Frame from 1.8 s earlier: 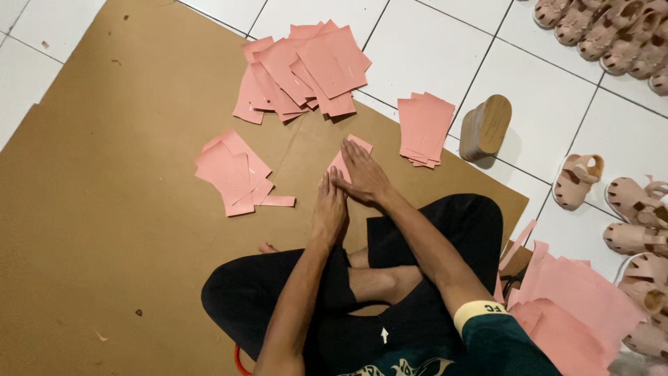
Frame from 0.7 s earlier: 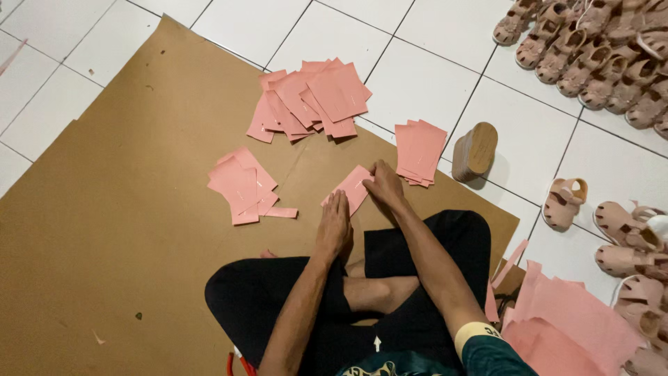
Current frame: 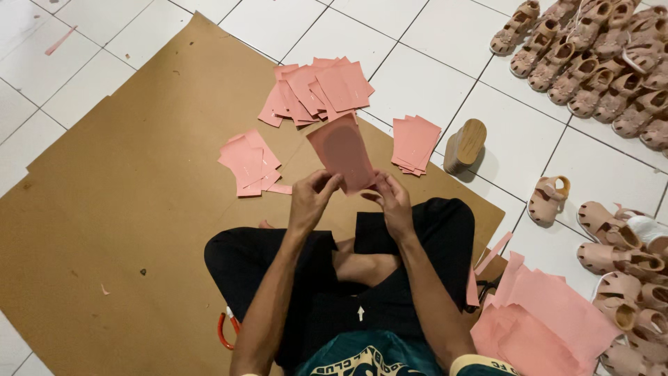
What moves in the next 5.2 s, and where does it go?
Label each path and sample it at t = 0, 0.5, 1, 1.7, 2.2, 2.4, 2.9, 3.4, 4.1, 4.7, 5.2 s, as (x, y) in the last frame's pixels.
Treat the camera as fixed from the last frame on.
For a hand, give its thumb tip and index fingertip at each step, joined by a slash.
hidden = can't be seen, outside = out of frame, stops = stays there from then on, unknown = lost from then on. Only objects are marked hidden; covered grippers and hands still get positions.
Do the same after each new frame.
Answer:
pink sheet with insole stuck underneath: (343, 154) (356, 148) (455, 111) (324, 110) stops
pink sheet: (242, 162) (242, 162) (242, 162) (242, 162) (242, 162) (242, 162) (230, 156) (339, 172) (340, 179) (343, 179) (337, 183)
brown cardboard insole: (471, 141) (471, 141) (474, 140) (478, 139) (477, 134) (474, 136) (459, 128) (409, 158) (364, 179) (382, 170) (362, 175)
left hand: (337, 178)/(338, 180) (346, 189)/(346, 182) (333, 200)/(330, 205) (343, 234)/(340, 231) (292, 195)/(286, 193) (262, 179)/(244, 177) (235, 162)/(229, 170) (311, 174)/(307, 177) (327, 195)/(318, 185) (325, 190)/(323, 177) (323, 205)/(325, 190)
right hand: (380, 179)/(369, 174) (376, 179)/(365, 178) (431, 159)/(432, 152) (453, 154)/(466, 151) (467, 148)/(482, 144) (467, 152)/(487, 142) (460, 141)/(473, 137) (419, 161)/(415, 165) (368, 174)/(364, 172) (394, 173)/(391, 171) (371, 176)/(374, 174)

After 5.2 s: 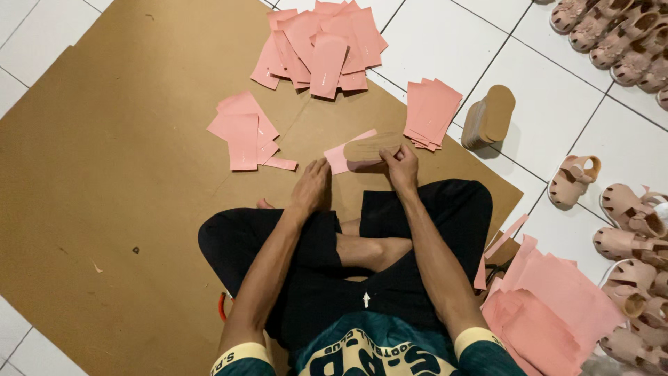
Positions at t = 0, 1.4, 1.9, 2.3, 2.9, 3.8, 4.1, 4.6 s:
pink sheet: (342, 155) (352, 155) (352, 153) (353, 153) (354, 155) (355, 153) (355, 134) (371, 86)
brown cardboard insole: (373, 149) (356, 153) (355, 153) (356, 153) (356, 155) (357, 153) hidden hidden
left hand: (326, 176)/(328, 159) (328, 183)/(331, 162) (331, 177)/(331, 165) (328, 182)/(332, 162) (328, 183)/(332, 164) (348, 183)/(338, 163) (333, 158)/(335, 155) (344, 146)/(343, 129)
right hand: (380, 147)/(384, 143) (363, 152)/(369, 146) (364, 153)/(371, 147) (368, 150)/(375, 146) (373, 150)/(387, 149) (371, 150)/(386, 144) (385, 144)/(383, 139) (380, 138)/(378, 130)

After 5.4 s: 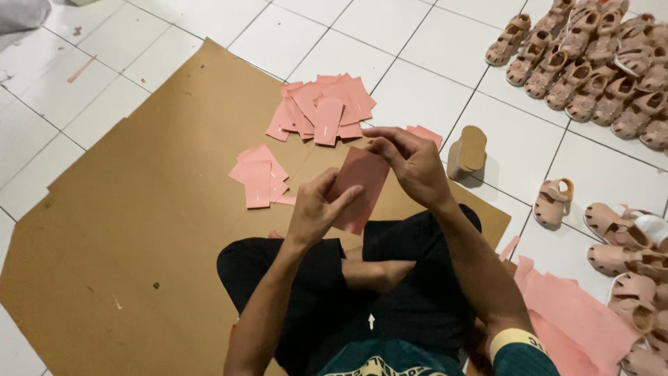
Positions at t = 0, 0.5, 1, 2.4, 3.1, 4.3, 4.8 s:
pink sheet: (360, 188) (349, 202) (355, 196) (355, 138) (342, 105) (339, 96) (340, 95)
left hand: (362, 188)/(355, 177) (339, 183)/(341, 160) (352, 195)/(353, 176) (332, 182)/(332, 185) (330, 163)/(334, 162) (333, 149)/(333, 138) (334, 153)/(337, 143)
right hand: (374, 150)/(366, 139) (361, 177)/(361, 167) (371, 166)/(368, 159) (383, 108)/(382, 102) (362, 66)/(362, 59) (363, 50)/(366, 44) (357, 46)/(364, 41)

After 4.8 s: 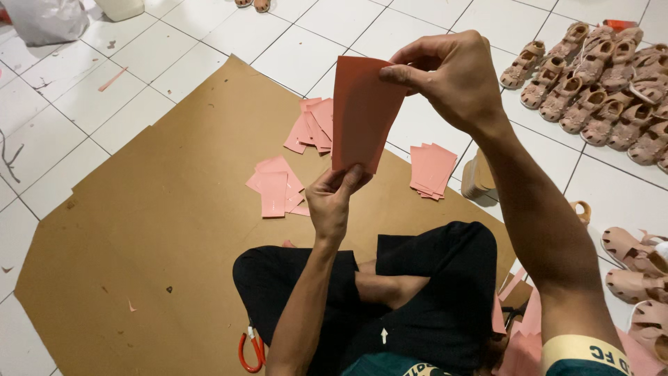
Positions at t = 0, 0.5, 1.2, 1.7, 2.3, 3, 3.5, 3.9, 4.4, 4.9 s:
pink sheet: (365, 113) (368, 112) (371, 112) (373, 117) (362, 199) (361, 208) (358, 188) (364, 196) (363, 206) (365, 196)
left hand: (356, 168)/(359, 158) (355, 169)/(361, 160) (355, 169)/(364, 165) (356, 171)/(365, 165) (363, 253)/(351, 226) (372, 262)/(358, 230) (357, 206)/(345, 187) (356, 236)/(353, 210) (362, 244)/(353, 219) (360, 217)/(348, 198)
right hand: (386, 68)/(392, 64) (388, 69)/(393, 64) (391, 67)/(397, 63) (398, 65)/(424, 46) (365, 219)/(377, 201) (350, 212)/(364, 184) (410, 191)/(411, 183) (339, 236)/(348, 204) (351, 229)/(360, 197) (355, 222)/(367, 192)

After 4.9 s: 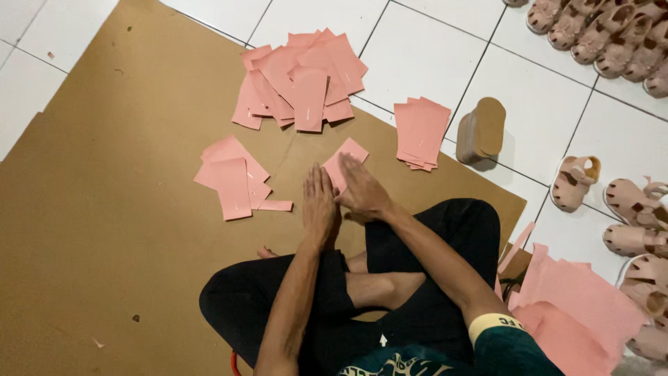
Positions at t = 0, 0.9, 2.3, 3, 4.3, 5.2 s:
pink sheet: (342, 164) (344, 165) (349, 171) (345, 121) (341, 146) (353, 181)
left hand: (339, 189)/(322, 168) (339, 202)/(331, 176) (326, 194)/(303, 180) (327, 183)/(332, 175) (320, 191)/(335, 188) (352, 214)/(350, 198)
right hand: (334, 199)/(343, 158) (317, 219)/(317, 176) (369, 179)/(376, 166) (373, 170)/(369, 161) (381, 170)/(365, 168) (378, 163)/(378, 153)

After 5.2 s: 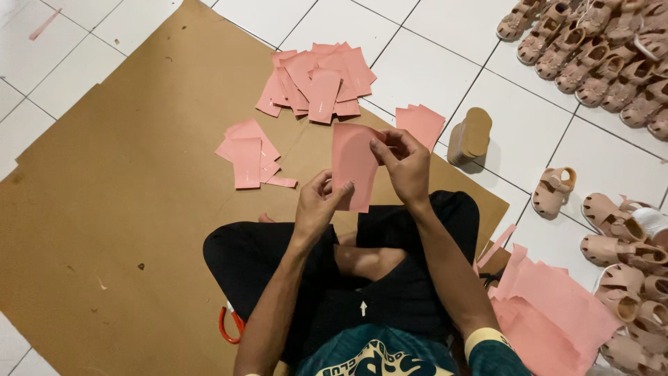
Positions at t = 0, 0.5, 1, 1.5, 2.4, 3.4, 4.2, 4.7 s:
pink sheet: (354, 167) (354, 169) (351, 161) (336, 129) (335, 128) (333, 95) stops
brown cardboard insole: (476, 132) (476, 132) (476, 132) (476, 132) (476, 132) (476, 132) (480, 134) (406, 144)
left hand: (348, 185)/(348, 174) (324, 185)/(343, 177) (336, 185)/(347, 181) (326, 172)/(336, 168) (328, 172)/(331, 169) (299, 221)/(300, 214) (371, 191)/(366, 188) (260, 175)/(243, 170)
right hand: (374, 142)/(376, 135) (375, 142)/(375, 139) (375, 133)/(376, 129) (363, 166)/(358, 163) (361, 172)/(354, 162) (360, 157)/(373, 149) (470, 145)/(488, 140) (401, 153)/(408, 152)

